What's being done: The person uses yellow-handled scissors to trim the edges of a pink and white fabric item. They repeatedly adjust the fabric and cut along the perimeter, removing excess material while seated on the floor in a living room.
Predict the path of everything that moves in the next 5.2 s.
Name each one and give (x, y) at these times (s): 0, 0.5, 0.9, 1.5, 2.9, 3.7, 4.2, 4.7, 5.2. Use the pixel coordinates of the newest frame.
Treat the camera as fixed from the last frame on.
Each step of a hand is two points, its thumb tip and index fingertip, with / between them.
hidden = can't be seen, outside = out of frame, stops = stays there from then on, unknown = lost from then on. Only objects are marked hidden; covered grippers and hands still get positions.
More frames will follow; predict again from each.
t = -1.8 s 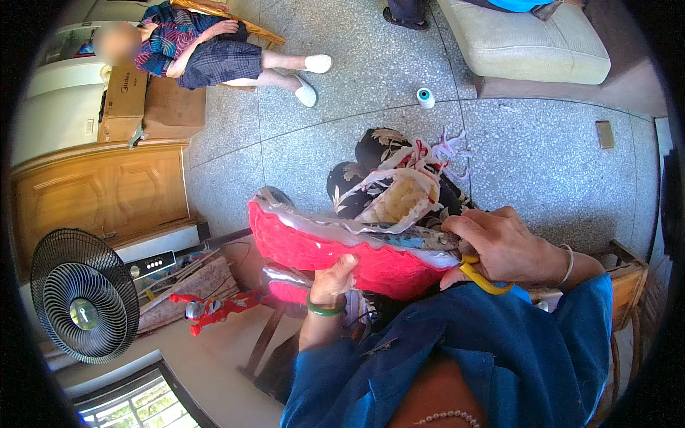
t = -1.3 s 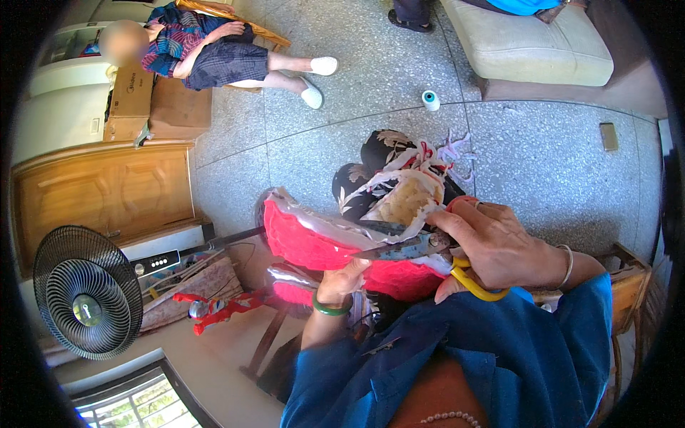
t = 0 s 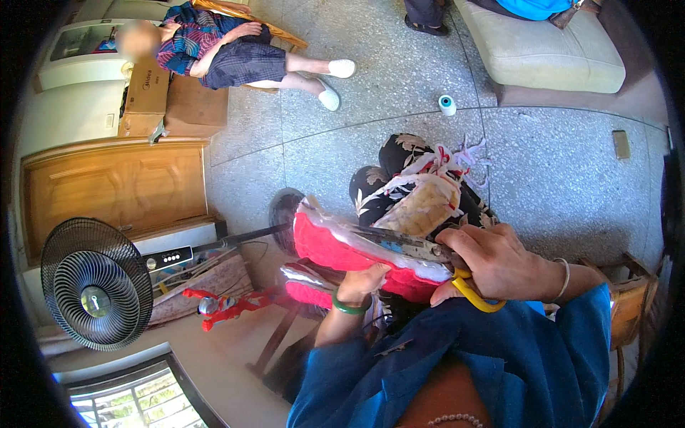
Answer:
yellow and red handled scissors: (441, 254) (454, 208) (482, 195) (443, 166) (472, 158) (495, 138) (491, 170) (487, 159) (478, 126)
pink and white U-shaped fabric piece: (364, 254) (375, 234) (382, 232) (297, 239) (389, 214) (383, 206) (388, 204) (375, 212) (257, 278)
left hand: (392, 261)/(391, 235) (382, 245)/(381, 216) (359, 231)/(362, 203) (329, 252)/(315, 225) (357, 196)/(359, 178) (345, 202)/(354, 194) (355, 246)/(354, 216) (346, 249)/(359, 237) (263, 294)/(260, 274)
right hand: (439, 301)/(447, 239) (443, 261)/(443, 200) (474, 231)/(471, 190) (454, 169)/(419, 176) (453, 197)/(449, 164) (478, 152)/(475, 139) (477, 194)/(477, 169) (475, 188)/(475, 162) (467, 138)/(461, 125)

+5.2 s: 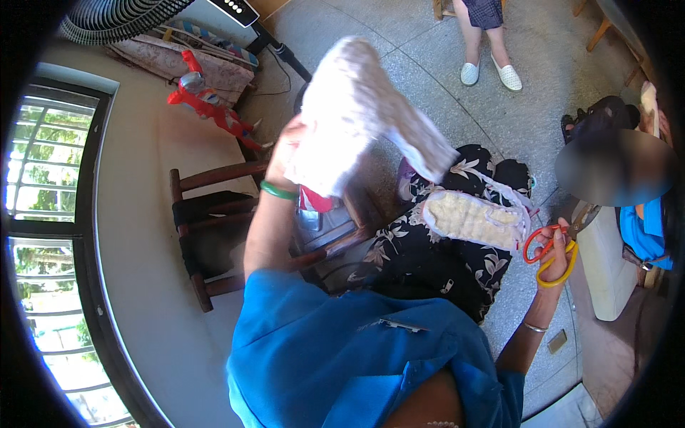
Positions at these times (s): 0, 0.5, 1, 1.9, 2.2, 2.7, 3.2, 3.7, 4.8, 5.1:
yellow and red handled scissors: (569, 233) (574, 250) (546, 250) (545, 250) (524, 233) (555, 229) (524, 237) (525, 236) (563, 236) (547, 254)
pink and white U-shaped fabric piece: (353, 112) (301, 145) (327, 141) stops
cream fleece insole: (474, 219) (474, 219) (474, 219) (482, 189) (503, 197) (499, 233) (501, 202) (498, 203) (521, 229) (524, 237)
left hand: (315, 128)/(327, 109) (275, 176)/(278, 175) (407, 189)/(401, 174) (407, 200)/(422, 198) (426, 211)/(440, 205) (467, 155)/(470, 157) (502, 163)/(503, 153) (493, 140)/(505, 147) (520, 215)/(526, 207) (519, 231)/(527, 219)
right hand: (561, 230)/(560, 218) (565, 244)/(569, 235) (533, 245)/(540, 238) (533, 247)/(540, 241) (517, 235)/(513, 227) (549, 246)/(545, 217) (495, 240)/(514, 221) (495, 241)/(516, 220) (524, 234)/(553, 211) (512, 305)/(551, 240)

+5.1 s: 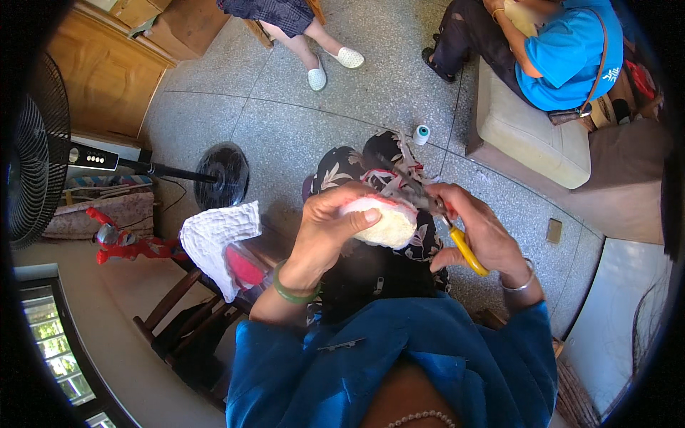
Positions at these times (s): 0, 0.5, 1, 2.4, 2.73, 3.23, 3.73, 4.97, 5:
yellow and red handled scissors: (437, 207) (442, 226) (441, 235) (450, 249) (448, 249) (451, 255) (454, 219) (440, 236) (440, 237)
cream fleece insole: (380, 221) (386, 234) (386, 239) (393, 256) (394, 253) (394, 259) (388, 256) (388, 242) (388, 242)
left hand: (379, 216)/(382, 198) (384, 237)/(388, 211) (389, 244)/(392, 220) (401, 265)/(395, 248) (400, 255)/(397, 243) (400, 268)/(395, 249) (393, 262)/(391, 240) (398, 249)/(365, 156) (398, 251)/(365, 157)
right hand: (431, 276)/(434, 190) (441, 288)/(447, 198) (439, 293)/(448, 216) (452, 305)/(457, 231) (445, 307)/(450, 221) (452, 307)/(459, 235) (456, 273)/(462, 206) (442, 293)/(444, 217) (442, 292)/(445, 218)

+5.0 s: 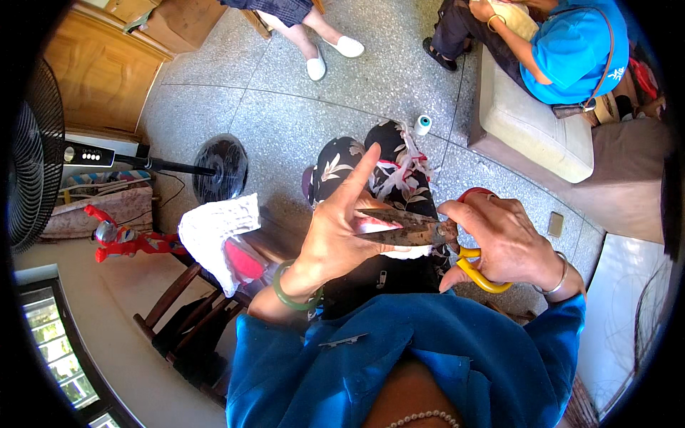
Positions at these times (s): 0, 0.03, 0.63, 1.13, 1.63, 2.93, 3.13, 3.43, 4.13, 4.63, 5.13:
yellow and red handled scissors: (446, 232) (446, 233) (472, 187) (424, 202) (432, 219) (434, 226) (438, 227) (449, 228) (425, 219) (419, 213) (431, 225)
cream fleece insole: (393, 238) (393, 238) (389, 228) (385, 211) (385, 215) (383, 225) (382, 226) (385, 226) (392, 230) (382, 224) (379, 224)
left hand: (404, 245)/(369, 148) (404, 247)/(369, 149) (386, 227)/(371, 146) (369, 196)/(380, 174) (362, 206)/(368, 181) (365, 218)/(361, 187) (366, 218)/(363, 190) (369, 227)/(367, 196) (365, 191)/(366, 180) (335, 191)/(359, 185) (336, 197)/(355, 180)
right hand: (448, 290)/(451, 212) (448, 290)/(452, 213) (455, 239)/(454, 187) (402, 237)/(407, 188) (417, 276)/(437, 195) (421, 278)/(439, 208) (424, 274)/(445, 214) (439, 266)/(459, 213) (414, 244)/(418, 211) (406, 248)/(411, 203) (429, 257)/(438, 208)

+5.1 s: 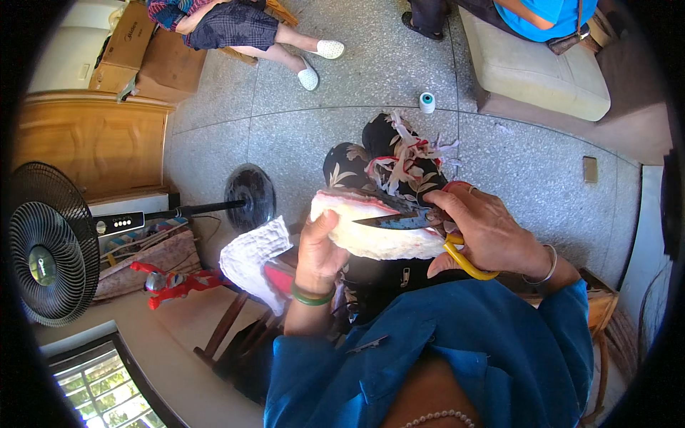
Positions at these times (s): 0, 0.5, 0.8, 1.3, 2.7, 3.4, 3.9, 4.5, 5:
yellow and red handled scissors: (432, 217) (435, 223) (438, 224) (429, 220) (451, 218) (443, 223) (445, 224) (449, 229) (438, 224)
cream fleece insole: (378, 228) (377, 232) (377, 233) (381, 233) (352, 202) (343, 209) (341, 207) (345, 207) (353, 209)
left hand: (326, 215)/(347, 189) (328, 221)/(342, 194) (331, 219)/(345, 199) (352, 219)/(359, 204) (343, 206)/(352, 177) (340, 211)/(348, 186) (336, 205)/(342, 184) (345, 206)/(346, 184) (355, 210)/(358, 188)
right hand: (438, 250)/(435, 198) (430, 269)/(438, 206) (436, 261)/(443, 213) (427, 267)/(436, 199) (454, 274)/(447, 204) (446, 256)/(449, 211) (444, 277)/(452, 210) (444, 271)/(454, 223) (433, 267)/(444, 211)

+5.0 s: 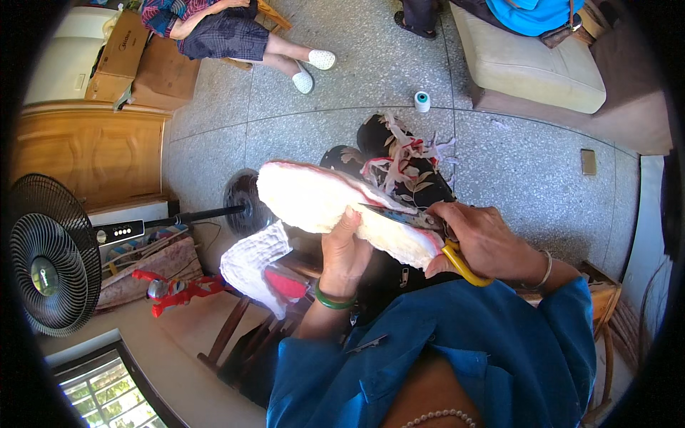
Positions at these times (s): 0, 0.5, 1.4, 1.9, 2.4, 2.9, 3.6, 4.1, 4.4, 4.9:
yellow and red handled scissors: (435, 224) (431, 228) (421, 224) (422, 232) (423, 226) (416, 229) (423, 238) (449, 191) (442, 180) (429, 180)
cream fleece insole: (349, 212) (350, 214) (340, 213) (342, 216) (335, 215) (343, 220) (348, 220) (355, 202) (348, 203) (335, 192)
left hand: (351, 213)/(353, 191) (356, 215)/(355, 189) (354, 217)/(345, 190) (356, 223)/(353, 196) (345, 219)/(344, 191) (365, 227)/(366, 200) (367, 229)/(366, 202) (345, 201)/(353, 179) (298, 220)/(338, 173) (335, 194)/(344, 170)
right hand: (431, 267)/(440, 211) (428, 278)/(438, 217) (416, 280)/(427, 204) (416, 285)/(428, 221) (418, 286)/(431, 208) (409, 290)/(422, 213) (414, 283)/(430, 223) (436, 239)/(429, 192) (410, 221)/(418, 178) (419, 232)/(420, 184)

